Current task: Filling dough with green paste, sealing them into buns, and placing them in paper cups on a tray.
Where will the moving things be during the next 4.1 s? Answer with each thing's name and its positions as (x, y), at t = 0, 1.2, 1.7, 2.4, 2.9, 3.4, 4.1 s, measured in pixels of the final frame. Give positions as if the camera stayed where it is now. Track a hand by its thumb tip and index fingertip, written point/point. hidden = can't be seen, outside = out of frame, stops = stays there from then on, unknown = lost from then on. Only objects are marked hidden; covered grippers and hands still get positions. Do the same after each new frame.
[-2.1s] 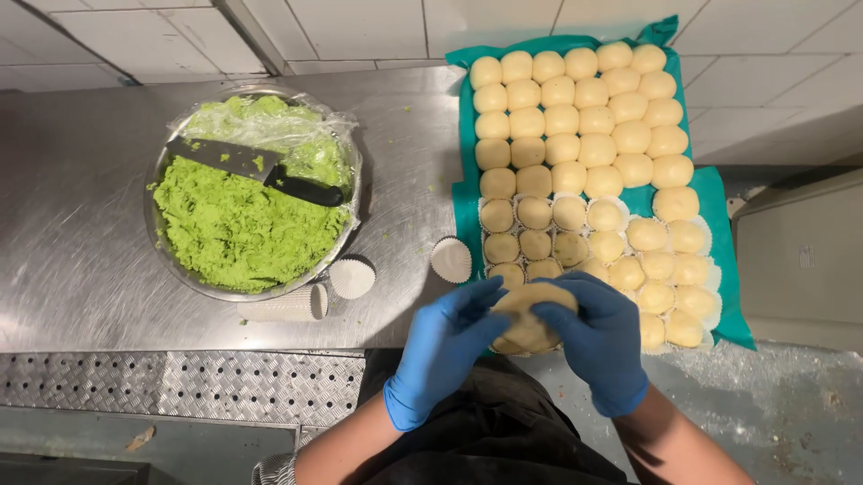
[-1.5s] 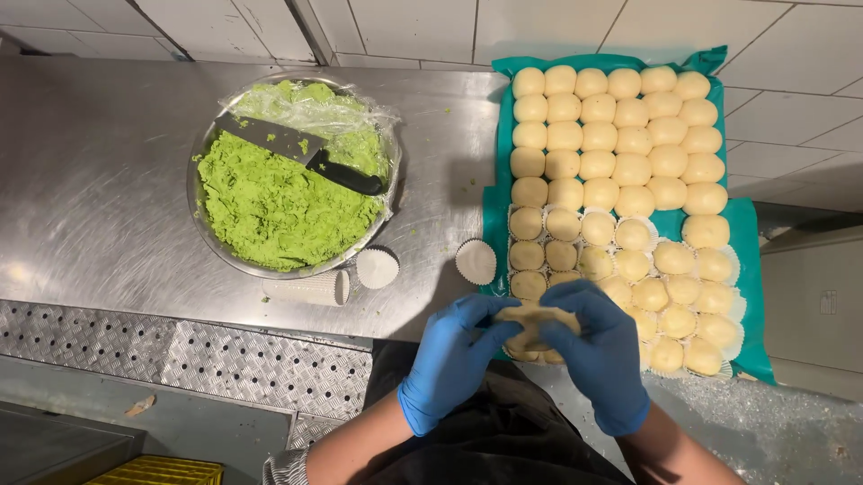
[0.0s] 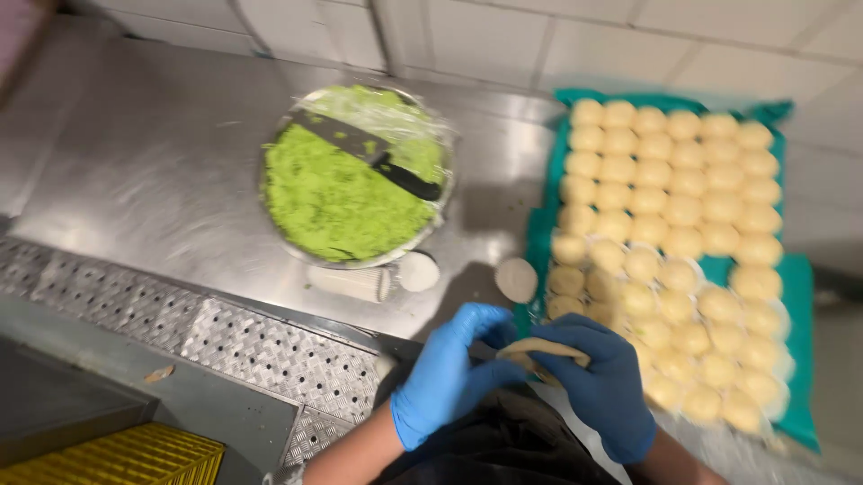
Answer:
flattened dough piece: (542, 353) outside outside (334, 369) (288, 335) (272, 296) (284, 281)
black-handled knife: (364, 150) (364, 150) (364, 150) (364, 150) (364, 150) (404, 146) (480, 220)
left hand: (517, 354)/(510, 325) outside outside (310, 417)/(328, 357) (244, 338)/(291, 317) (230, 288)/(274, 279) (251, 268)/(292, 264)

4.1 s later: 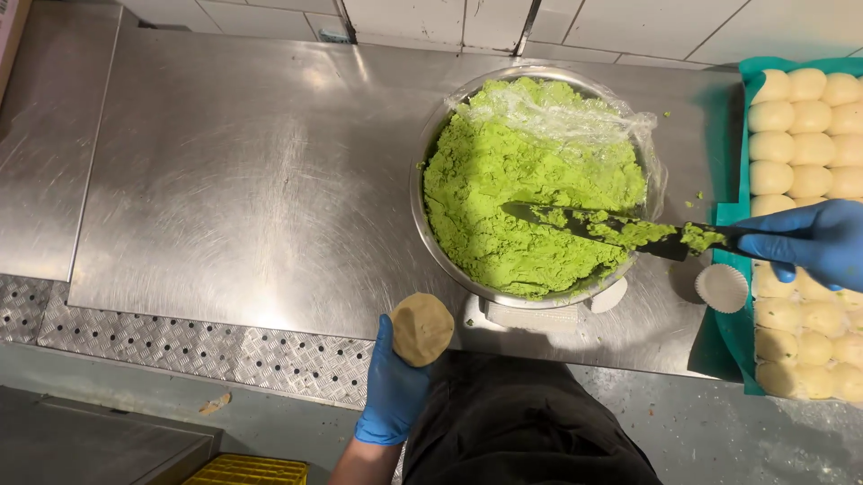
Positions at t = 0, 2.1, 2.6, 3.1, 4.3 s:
flattened dough piece: (421, 329) (408, 356) (408, 362) (405, 351) (389, 357)
black-handled knife: (647, 236) hidden (588, 227) hidden (567, 146)
left hand: (384, 321)/(418, 305) (373, 354)/(401, 335) (373, 363)/(399, 345) (370, 348)/(398, 330) (348, 360)/(379, 337)

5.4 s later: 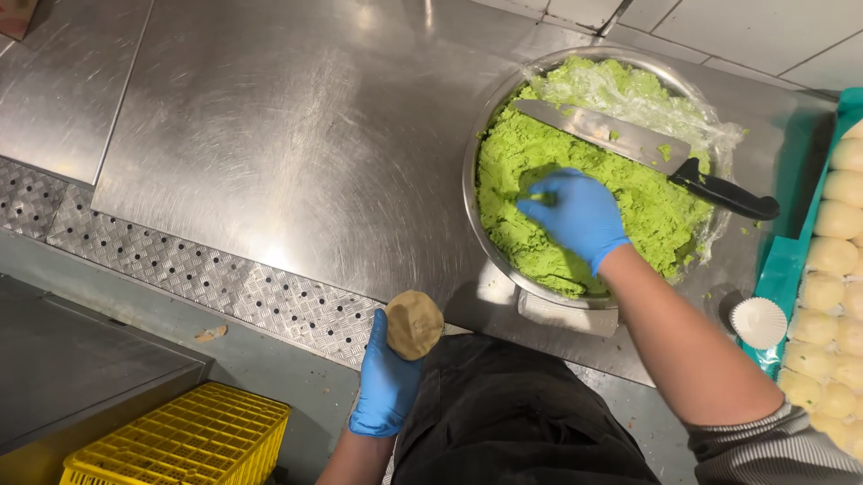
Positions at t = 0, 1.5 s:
flattened dough piece: (413, 325) (449, 299)
left hand: (375, 316)/(402, 301) (414, 290)/(442, 276)
right hand: (523, 206)/(532, 192) (495, 248)/(498, 223)

